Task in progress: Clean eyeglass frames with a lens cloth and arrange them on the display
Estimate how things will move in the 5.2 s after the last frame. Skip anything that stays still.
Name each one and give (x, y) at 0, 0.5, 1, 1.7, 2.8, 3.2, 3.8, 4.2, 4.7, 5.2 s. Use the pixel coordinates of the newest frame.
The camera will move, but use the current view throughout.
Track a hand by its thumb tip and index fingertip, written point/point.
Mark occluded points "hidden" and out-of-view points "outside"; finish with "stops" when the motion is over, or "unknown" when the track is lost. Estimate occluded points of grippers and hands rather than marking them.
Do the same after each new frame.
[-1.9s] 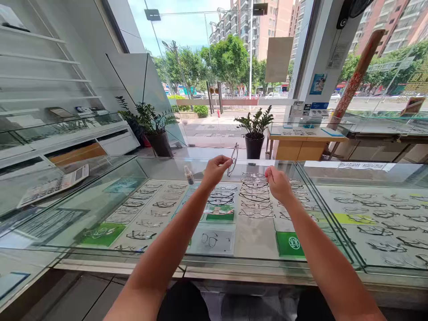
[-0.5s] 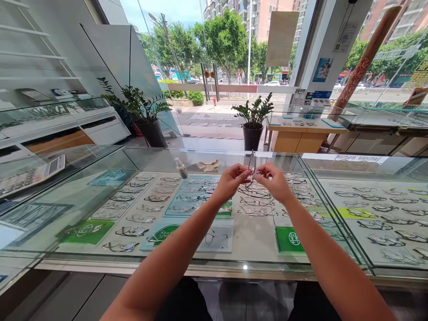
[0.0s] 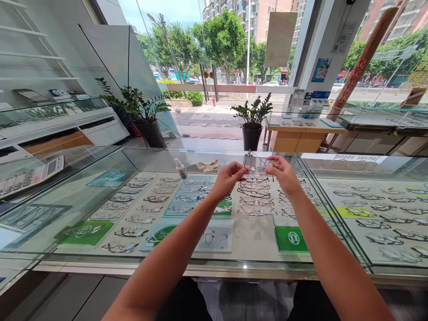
thin wire-framed eyeglasses: (253, 163) (252, 163) (249, 163) (231, 158) (251, 165) (266, 159) (272, 156) (268, 156) (253, 166) (251, 164)
small spray bottle: (181, 169) (181, 169) (181, 169) (181, 169) (181, 169) (179, 167) (177, 166) (215, 162) (229, 168) (234, 172)
left hand: (247, 169)/(244, 173) (246, 171)/(242, 174) (248, 170)/(244, 174) (233, 159)/(230, 163) (245, 169)/(245, 171) (186, 160)/(169, 155) (186, 162)/(179, 158) (208, 146)/(221, 164) (228, 155)/(237, 173) (238, 161)/(238, 176)
right hand: (265, 167)/(267, 161) (271, 162)/(269, 161) (257, 170)/(258, 170) (262, 171)/(264, 165) (246, 177)/(244, 175) (259, 169)/(254, 170) (266, 167)/(256, 168) (263, 167)/(254, 170) (254, 173)/(246, 181) (249, 177)/(241, 187)

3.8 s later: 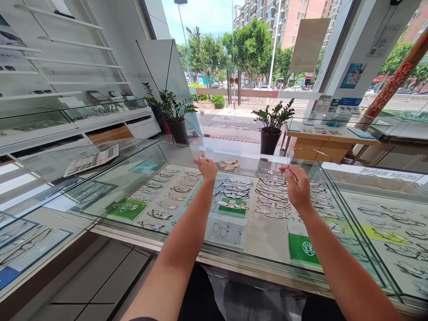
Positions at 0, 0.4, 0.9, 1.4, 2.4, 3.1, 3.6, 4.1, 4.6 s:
thin wire-framed eyeglasses: (294, 160) (291, 160) (275, 167) (273, 165) (282, 167) (279, 173) stops
small spray bottle: (203, 161) (241, 160) (253, 167) (257, 171) (250, 164) (201, 161) stops
left hand: (211, 158)/(205, 154) (236, 146)/(244, 163) (253, 155)/(258, 173) (261, 162)/(259, 176) (253, 157)/(250, 167) (206, 163)/(202, 160) (211, 155)/(197, 147) (232, 171)/(235, 168) (233, 171)/(228, 172)
right hand: (288, 170)/(277, 170) (285, 170)/(275, 172) (276, 175)/(267, 181) (271, 177)/(262, 186) (285, 168)/(273, 171) stops

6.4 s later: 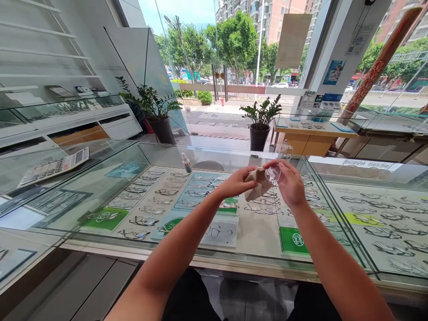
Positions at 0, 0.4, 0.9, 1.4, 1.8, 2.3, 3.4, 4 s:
thin wire-framed eyeglasses: (277, 163) (277, 165) (285, 159) (292, 157) (288, 158) (288, 155) (261, 162) (261, 163)
beige lens cloth: (257, 183) (258, 184) (260, 181) (261, 178) (257, 178) (247, 179) (246, 175) (249, 177)
left hand: (261, 184)/(262, 177) (257, 179)/(261, 183) (253, 174)/(262, 172) (257, 165)/(254, 175) (255, 166)/(253, 175) (249, 158)/(244, 170) (249, 157)/(243, 166) (247, 156)/(252, 165)
right hand: (279, 163)/(268, 165) (279, 164)/(267, 166) (285, 162)/(274, 163) (295, 157)/(285, 158) (291, 158)/(281, 160) (288, 160)/(277, 161) (256, 175)/(247, 183) (257, 175)/(249, 182)

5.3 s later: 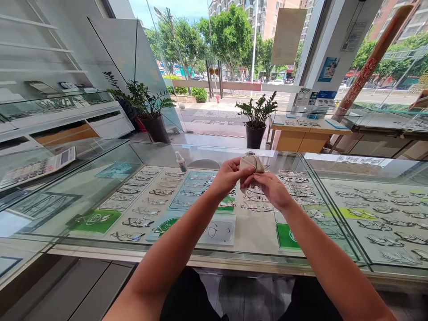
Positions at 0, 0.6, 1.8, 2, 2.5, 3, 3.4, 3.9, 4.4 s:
thin wire-framed eyeglasses: (255, 164) (254, 164) (255, 165) (255, 163) (256, 165) (268, 162) (264, 167) (261, 168) (260, 169)
beige lens cloth: (250, 168) (250, 168) (249, 173) (248, 174) (247, 176) (252, 180) (258, 183) (256, 187) (257, 187)
left hand: (255, 167)/(252, 172) (248, 159)/(249, 168) (249, 163)/(250, 168) (254, 171)/(254, 167) (247, 156)/(246, 170) (254, 162)/(249, 176) (258, 168)/(260, 180) (261, 172)/(263, 179) (265, 182)/(266, 179)
right hand: (254, 175)/(245, 184) (255, 175)/(248, 180) (257, 173)/(253, 179) (257, 173)/(253, 179) (252, 176)/(247, 181) (270, 162)/(266, 164) (269, 162)/(264, 163) (266, 163)/(260, 166) (266, 163)/(262, 167)

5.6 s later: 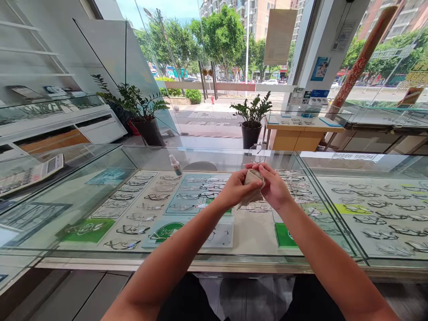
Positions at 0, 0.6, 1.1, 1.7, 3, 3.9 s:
left hand: (265, 183)/(260, 180) (261, 175)/(258, 176) (253, 167)/(252, 179) stops
right hand: (259, 165)/(256, 170) (257, 165)/(251, 170) (258, 167)/(247, 164) (256, 168)/(244, 169) (255, 167)/(246, 167) (257, 166)/(251, 169)

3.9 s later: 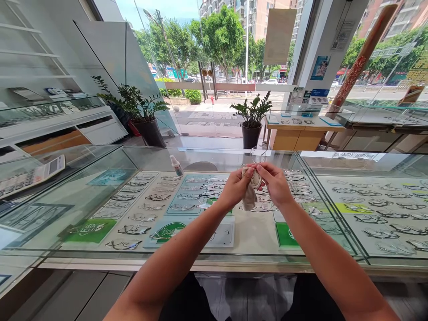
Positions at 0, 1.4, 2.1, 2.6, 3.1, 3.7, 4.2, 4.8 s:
thin wire-framed eyeglasses: (254, 169) (249, 167) (269, 163) (263, 161) (256, 164) (255, 167) (263, 107) (260, 112)
beige lens cloth: (250, 188) (241, 180) (269, 232) (270, 239) stops
left hand: (256, 168)/(261, 177) (247, 162)/(249, 167) (283, 222)/(280, 217) (281, 235)/(280, 230) (261, 183)/(257, 182) (261, 179)/(253, 157) (254, 116)/(234, 88) (252, 119)/(228, 106)
right hand: (257, 166)/(252, 169) (257, 171)/(256, 177) (277, 158)/(274, 163) (273, 159)/(271, 164) (270, 166)/(269, 172) (270, 173)/(267, 183) (297, 120)/(297, 98) (270, 125)/(284, 106)

